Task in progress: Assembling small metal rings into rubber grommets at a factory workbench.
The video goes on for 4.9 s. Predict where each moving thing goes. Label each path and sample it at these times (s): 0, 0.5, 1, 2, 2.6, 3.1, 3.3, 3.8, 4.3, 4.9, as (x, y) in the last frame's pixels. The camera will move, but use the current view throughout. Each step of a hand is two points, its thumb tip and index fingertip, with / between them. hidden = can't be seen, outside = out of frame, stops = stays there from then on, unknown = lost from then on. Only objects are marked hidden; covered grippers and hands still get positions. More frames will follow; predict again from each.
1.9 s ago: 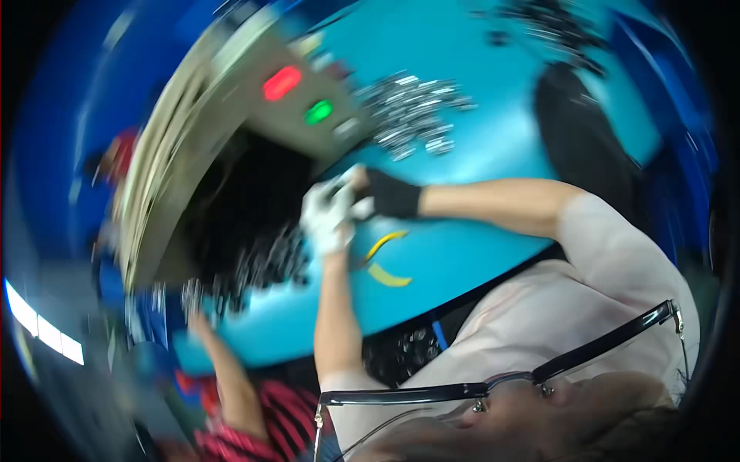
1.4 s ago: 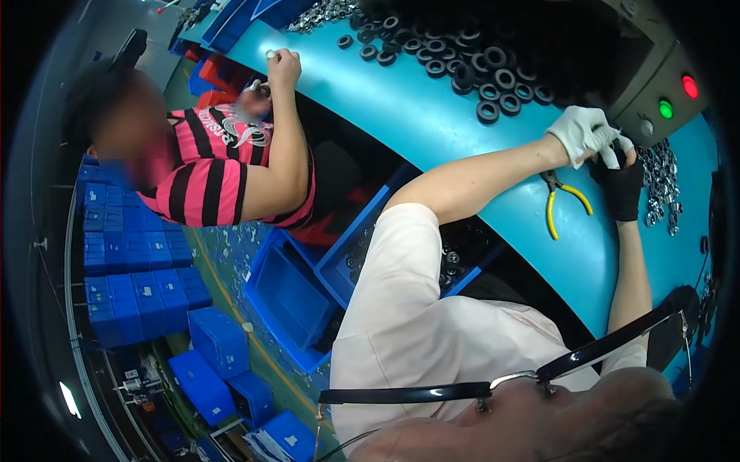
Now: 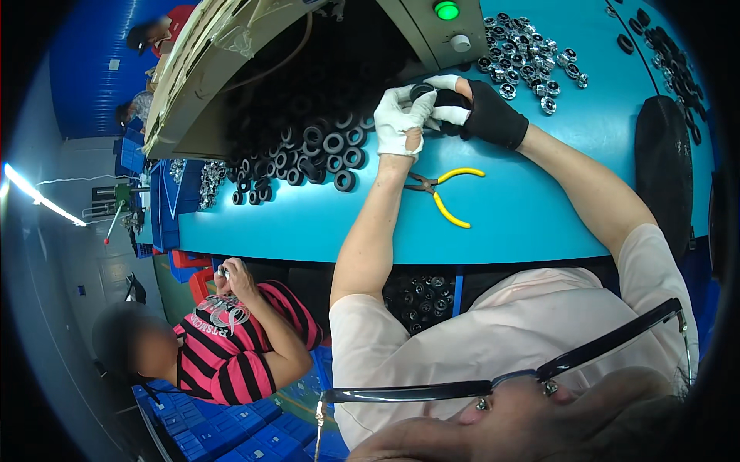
black rubber grommet: hidden hidden hidden hidden hidden hidden hidden (455, 96) (447, 99) (432, 91)
chrome metal ring: hidden hidden hidden hidden hidden hidden hidden hidden (495, 98) (460, 93)
left hand: (432, 95)/(421, 91) (403, 84)/(424, 88) (412, 85)/(425, 88) (409, 318)/(404, 317) (369, 107)/(364, 97) (353, 33)/(343, 26) (336, 30)/(329, 22) (445, 85)/(450, 84) (436, 94)/(443, 87) (418, 89)/(427, 80)
right hand: (437, 114)/(428, 88) (442, 97)/(433, 84) (441, 97)/(430, 85) (445, 112)/(437, 88) (442, 210)/(428, 177) (441, 215)/(434, 185) (449, 176)/(443, 156) (490, 100)/(495, 84) (491, 103)/(495, 84) (457, 103)/(451, 85)

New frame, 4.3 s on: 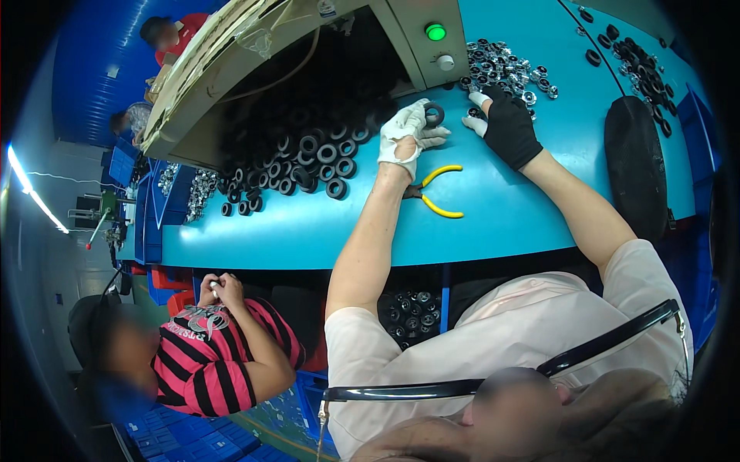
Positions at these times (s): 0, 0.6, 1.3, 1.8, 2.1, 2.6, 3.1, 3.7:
black rubber grommet: (432, 114) (419, 107) (404, 108) (398, 107) (403, 107) (404, 107) (409, 108) (430, 104)
chrome metal ring: (475, 113) (444, 108) (423, 99) (421, 102) (421, 100) (420, 104) (420, 107) hidden
left hand: (422, 109)/(428, 105) (407, 104)/(414, 98) (380, 100)/(407, 104) (377, 102)/(400, 102) (415, 118)/(391, 91) (416, 119)/(396, 95) (419, 125)/(404, 95) (414, 102)/(415, 93)
right hand: (471, 118)/(475, 100) (441, 116)/(436, 101) (428, 110)/(422, 88) (425, 112)/(420, 92) (425, 111)/(422, 89) (423, 114)/(419, 95) (422, 116)/(418, 99) (428, 111)/(418, 95)

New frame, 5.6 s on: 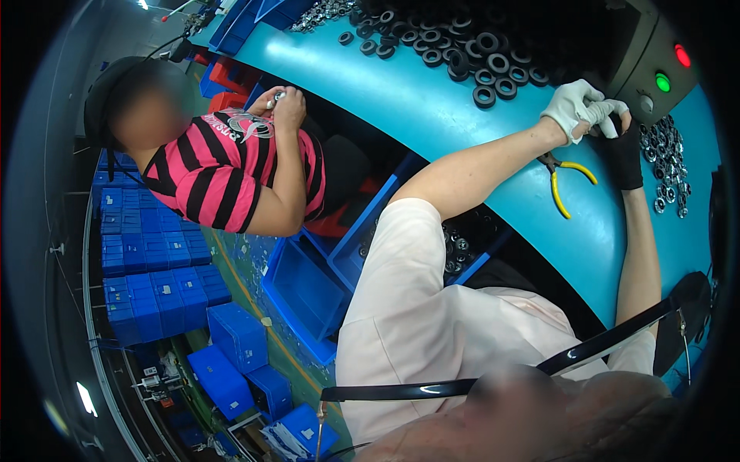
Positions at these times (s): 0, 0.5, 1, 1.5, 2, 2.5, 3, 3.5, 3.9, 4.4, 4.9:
black rubber grommet: (604, 119) (592, 107) (590, 101) (588, 101) (590, 106) (592, 107) (586, 100) (584, 104) (585, 108) (585, 107) (590, 104)
left hand: (608, 105)/(601, 107) (590, 88)/(589, 94) (583, 87)/(585, 92) (583, 86)/(582, 91) (586, 95)/(585, 105) (583, 94)/(583, 97) (583, 84)/(581, 86) (592, 109)/(587, 97) (588, 98)/(579, 94) (586, 99)/(580, 98) (592, 100)/(587, 96)
right hand: (600, 117)/(601, 104) (599, 107)/(593, 99) (598, 105)/(590, 99) (586, 112)/(587, 101) (585, 116)/(588, 89) (585, 109)/(589, 89) (582, 113)/(587, 91) (582, 115)/(585, 99) (578, 114)/(583, 109) (580, 114)/(587, 114) (583, 112)/(589, 114)

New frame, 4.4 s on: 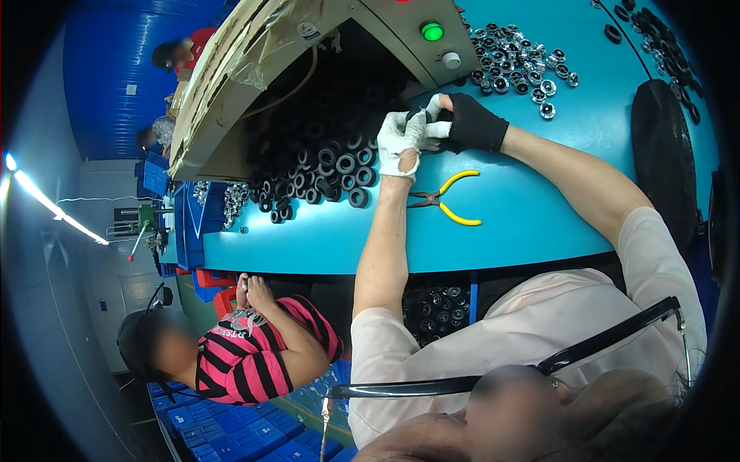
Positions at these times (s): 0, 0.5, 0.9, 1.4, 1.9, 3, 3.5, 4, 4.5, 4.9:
black rubber grommet: (425, 120) (425, 114) (421, 117) (422, 104) (422, 107) (425, 102) (403, 105) (394, 106) (358, 277) (383, 314)
chrome metal ring: hidden hidden hidden (423, 104) (422, 107) (426, 102) (404, 106) (394, 106) (358, 277) (383, 314)
pile of chrome metal rings: (518, 65) (518, 65) (518, 65) (518, 65) (518, 65) (518, 65) (518, 65) (518, 65) (495, 82) (494, 71)
left hand: (419, 115)/(417, 116) (422, 111)/(420, 109) (407, 109)/(413, 112) (388, 105)/(415, 107) (401, 107)/(417, 106) (424, 121)/(405, 90) (393, 103)/(393, 93) (381, 103)/(379, 93) (355, 273)/(355, 263) (248, 200)/(251, 196)
right hand: (425, 132)/(432, 122) (426, 128)/(433, 120) (423, 138)/(428, 131) (427, 115)/(431, 114) (428, 119)/(430, 116) (430, 118)/(418, 90) (465, 107)/(460, 84) (495, 112)/(510, 70) (476, 56)/(477, 36) (480, 38)/(477, 32)

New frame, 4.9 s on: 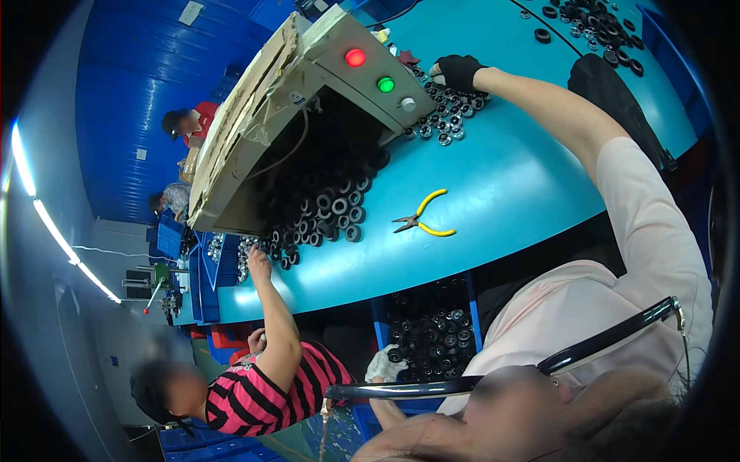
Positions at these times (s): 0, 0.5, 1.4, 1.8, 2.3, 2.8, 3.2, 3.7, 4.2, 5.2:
black rubber grommet: (395, 355) (408, 364) (414, 353) (417, 346) hidden hidden hidden hidden hidden hidden
chrome metal ring: (395, 355) (408, 364) (414, 353) (417, 346) hidden hidden hidden hidden hidden hidden
black rubber grommet: hidden hidden hidden hidden hidden hidden hidden (356, 129) (400, 153) (392, 158)
chrome metal ring: hidden hidden hidden hidden hidden hidden hidden hidden (452, 122) (395, 147)
pile of chrome metal rings: (451, 106) (452, 113) (457, 133) (472, 126) (450, 143) (448, 151) (435, 154) (441, 173) stops
left hand: (259, 255)/(262, 251) (254, 308)/(256, 303) (410, 350)/(414, 345) (407, 344)/(413, 340) (437, 358)/(433, 355) (348, 189)/(345, 177) (350, 99)/(348, 97) (332, 123)/(338, 123) (376, 149)/(403, 141) (381, 146)/(405, 142)
right hand: (436, 82)/(433, 77) (433, 92)/(425, 88) (447, 106)/(442, 96) (476, 83)/(471, 72) (463, 106)/(449, 96) (478, 108)/(464, 94) (474, 117)/(458, 109) (453, 129)/(441, 112) (453, 127)/(445, 114) (404, 153)/(395, 143)

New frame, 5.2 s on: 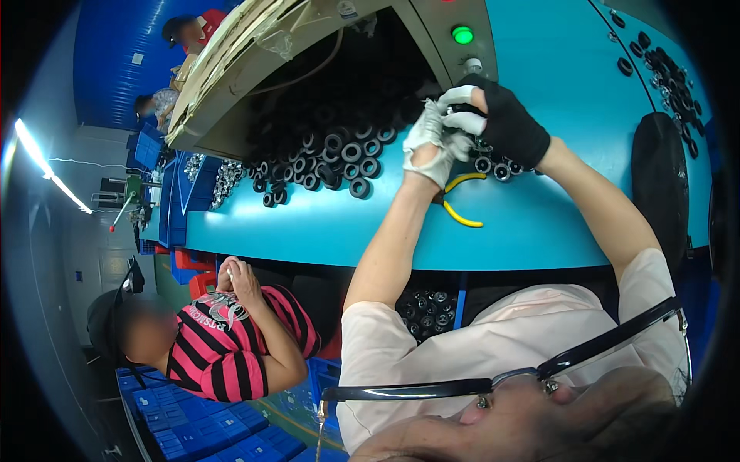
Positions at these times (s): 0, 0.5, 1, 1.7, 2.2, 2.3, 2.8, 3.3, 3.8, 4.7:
black rubber grommet: (431, 116) (425, 117) (432, 115) (442, 117) (450, 113) (446, 110) (445, 119) (447, 119) (447, 112) (444, 110)
left hand: (427, 101)/(454, 104) (388, 106)/(431, 103) (400, 104)/(435, 106) (420, 104)/(443, 105) (441, 111)/(436, 103) (448, 113)/(437, 97) (456, 117)/(446, 111) (457, 119)/(444, 111) (433, 111)/(440, 110) (429, 105)/(438, 105)
right hand: (457, 120)/(450, 104) (453, 111)/(442, 93) (453, 112)/(443, 92) (450, 125)/(440, 107) (450, 132)/(442, 103) (453, 128)/(448, 104) (451, 135)/(454, 112) (451, 128)/(458, 114) (443, 126)/(449, 110) (444, 116)/(445, 108)

